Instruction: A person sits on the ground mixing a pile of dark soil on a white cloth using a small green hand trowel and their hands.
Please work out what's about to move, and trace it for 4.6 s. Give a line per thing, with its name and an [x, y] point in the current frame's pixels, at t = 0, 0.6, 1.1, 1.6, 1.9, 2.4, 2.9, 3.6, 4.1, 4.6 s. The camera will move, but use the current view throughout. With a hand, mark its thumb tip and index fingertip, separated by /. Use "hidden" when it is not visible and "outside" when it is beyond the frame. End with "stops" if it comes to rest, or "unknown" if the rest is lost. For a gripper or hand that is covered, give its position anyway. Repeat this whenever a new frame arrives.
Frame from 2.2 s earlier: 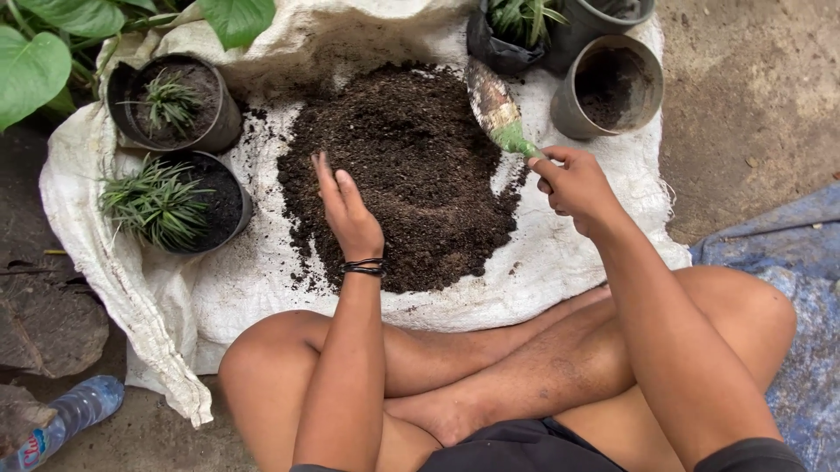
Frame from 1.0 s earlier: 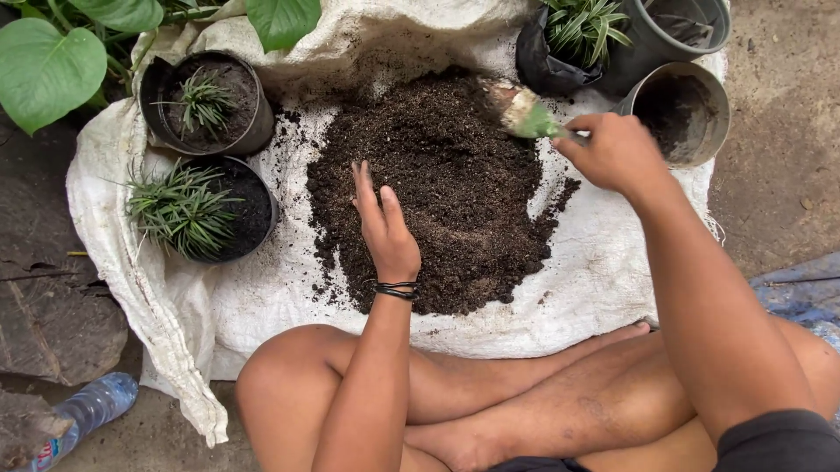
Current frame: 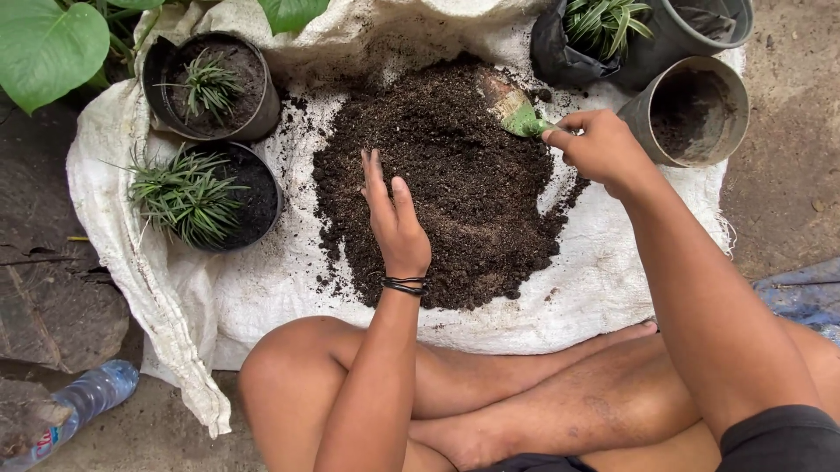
green hand trowel: [517, 113] [512, 110] [517, 103] [500, 102] [512, 95] [496, 102] [485, 103] stops
right hand: [555, 138]/[552, 142] [553, 137]/[551, 133] [550, 121]/[559, 113] [543, 121]/[537, 122] [557, 115]/[562, 104] [541, 121]/[546, 113] [522, 114]/[525, 119] [521, 126]/[521, 128] [520, 127]/[523, 126] [530, 124]/[526, 122]

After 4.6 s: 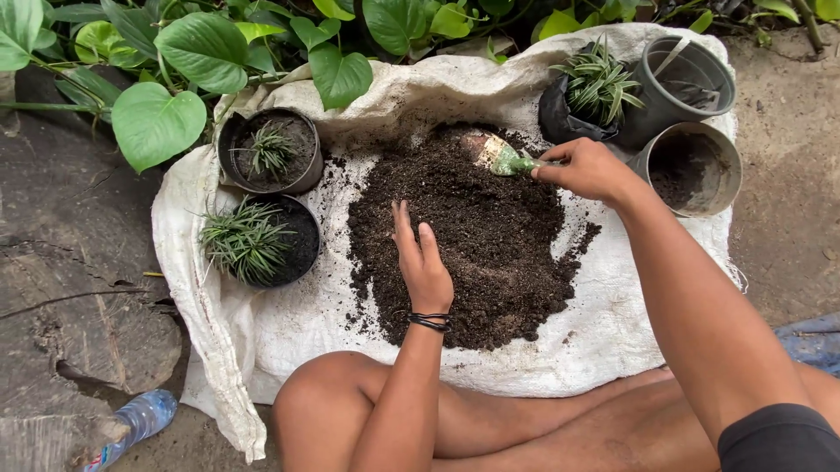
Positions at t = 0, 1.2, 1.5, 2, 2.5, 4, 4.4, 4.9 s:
green hand trowel: [499, 156] [489, 160] [488, 157] [480, 148] [489, 136] [472, 28] [482, 39] [497, 32]
right hand: [541, 174]/[538, 173] [533, 176]/[532, 174] [530, 176]/[528, 172] [523, 177]/[520, 170] [533, 169]/[528, 159] [510, 50]/[521, 45] [525, 62]/[534, 51] [540, 46]/[551, 31]

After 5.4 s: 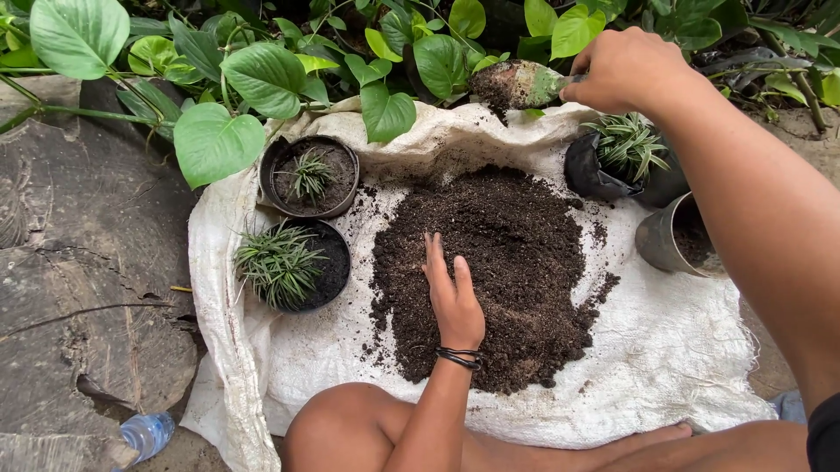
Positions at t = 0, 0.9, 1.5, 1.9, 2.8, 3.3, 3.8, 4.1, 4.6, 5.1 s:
green hand trowel: [530, 85] [548, 263] [553, 251] [560, 248] [545, 241] [555, 261] [584, 263] [540, 285] [581, 264] [559, 276]
pile of dark soil: [482, 278] [479, 283] [502, 263] [507, 275] [470, 279] [472, 270] [474, 273] [473, 276] [474, 269] [478, 279]
white woven sack cloth: [466, 303] [466, 303] [471, 275] [493, 281] [457, 301] stops
left hand: [457, 260]/[438, 234] [473, 221]/[454, 195] [471, 92]/[475, 92] [486, 77]/[490, 59] [440, 266]/[403, 242] [486, 273]/[457, 241] [432, 262]/[410, 241] [472, 263]/[452, 239] [426, 260]/[396, 243] [466, 270]/[444, 229]
right hand: [574, 94]/[584, 72] [585, 309]/[589, 290] [586, 294]/[588, 279] [593, 293]/[595, 275] [569, 281]/[569, 270] [552, 304]/[558, 292] [590, 318]/[590, 305] [540, 328]/[539, 309] [584, 326]/[587, 307] [562, 326]/[563, 302]

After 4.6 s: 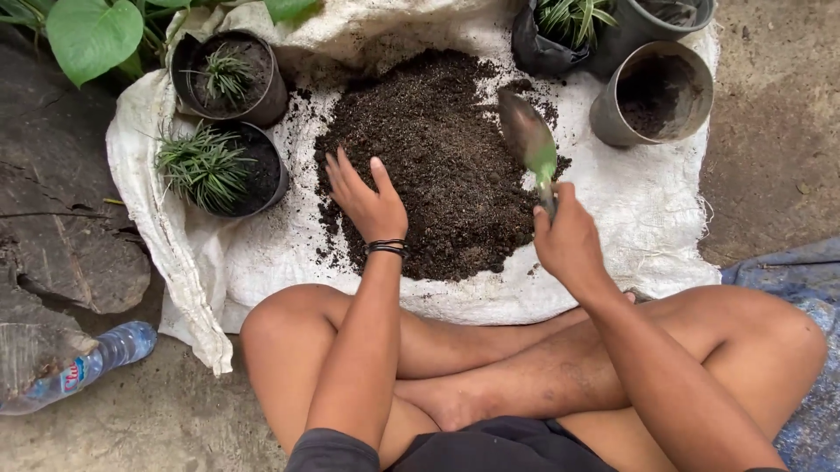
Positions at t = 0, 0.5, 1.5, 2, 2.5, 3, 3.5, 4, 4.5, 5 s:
green hand trowel: [535, 148] [506, 157] [500, 148] [487, 164] [471, 208] [483, 215] [486, 185] [503, 139] [545, 189] [494, 174]
left hand: [375, 159]/[346, 147] [406, 156]/[386, 121] [403, 156]/[378, 123] [412, 159]/[391, 131] [346, 163]/[328, 142] [376, 170]/[364, 145] [387, 166]/[380, 147] [381, 152]/[380, 130] [409, 159]/[385, 145] [370, 156]/[353, 135]
right hand: [539, 211]/[544, 193] [511, 208]/[512, 186] [522, 214]/[521, 190] [499, 222]/[499, 205] [506, 254]/[505, 229] [516, 259]/[509, 232] [523, 234]/[524, 209] [523, 190]/[523, 169] [543, 239]/[550, 226] [519, 232]/[519, 204]

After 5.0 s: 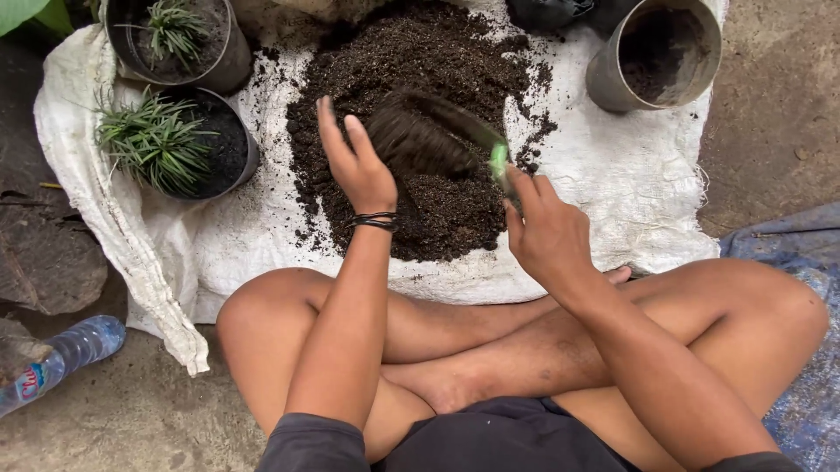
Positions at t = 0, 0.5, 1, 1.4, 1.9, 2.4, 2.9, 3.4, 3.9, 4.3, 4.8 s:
green hand trowel: [486, 139] [551, 141] [510, 88] [449, 60] [423, 25] [480, 19] [460, 88] [435, 62] [469, 71] [459, 60] [459, 33]
left hand: [348, 119]/[328, 96] [385, 120]/[357, 94] [393, 116]/[359, 85] [351, 94]/[331, 67] [341, 96]/[324, 68] [388, 99]/[388, 70] [329, 99]/[323, 73] [305, 104]/[292, 71] [341, 96]/[325, 69] [348, 97]/[333, 69] [348, 96]/[334, 68]
right hand: [511, 202]/[512, 173] [562, 200]/[571, 182] [531, 152]/[535, 117] [498, 100]/[482, 67] [461, 65]/[458, 43] [515, 64]/[513, 40] [504, 104]/[498, 86] [477, 88]/[473, 70] [511, 109]/[505, 88] [496, 96]/[493, 78] [496, 88]/[492, 66]

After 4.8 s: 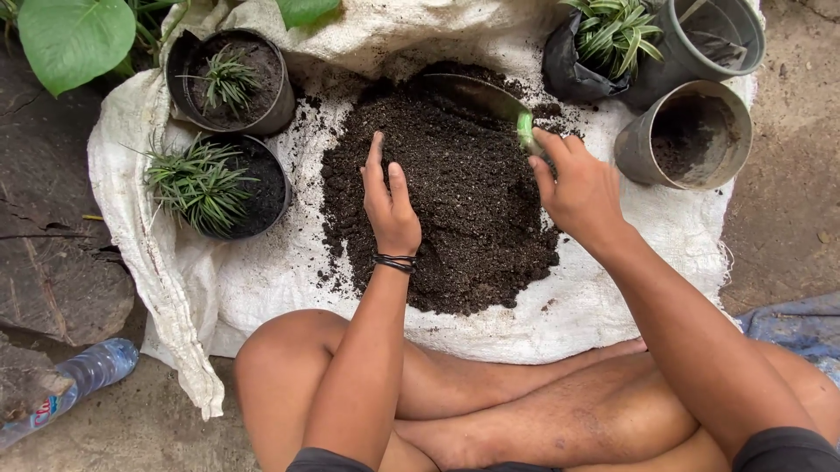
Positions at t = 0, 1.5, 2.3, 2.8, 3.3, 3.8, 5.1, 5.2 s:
green hand trowel: [505, 105] [486, 142] [500, 162] [507, 188] [492, 194] [474, 201] [565, 150] [545, 171]
left hand: [392, 162]/[380, 131] [386, 162]/[375, 133] [387, 169]/[378, 140] [390, 168]/[382, 140] [383, 172]/[378, 141] [361, 177]/[362, 136] [401, 170]/[380, 148] [406, 171]/[388, 148]
right hand: [537, 161]/[535, 139] [529, 188]/[522, 173] [540, 205]/[535, 190] [543, 238]/[537, 219] [528, 245]/[521, 227] [518, 244]/[509, 233] [571, 217]/[571, 197] [559, 217]/[557, 200]

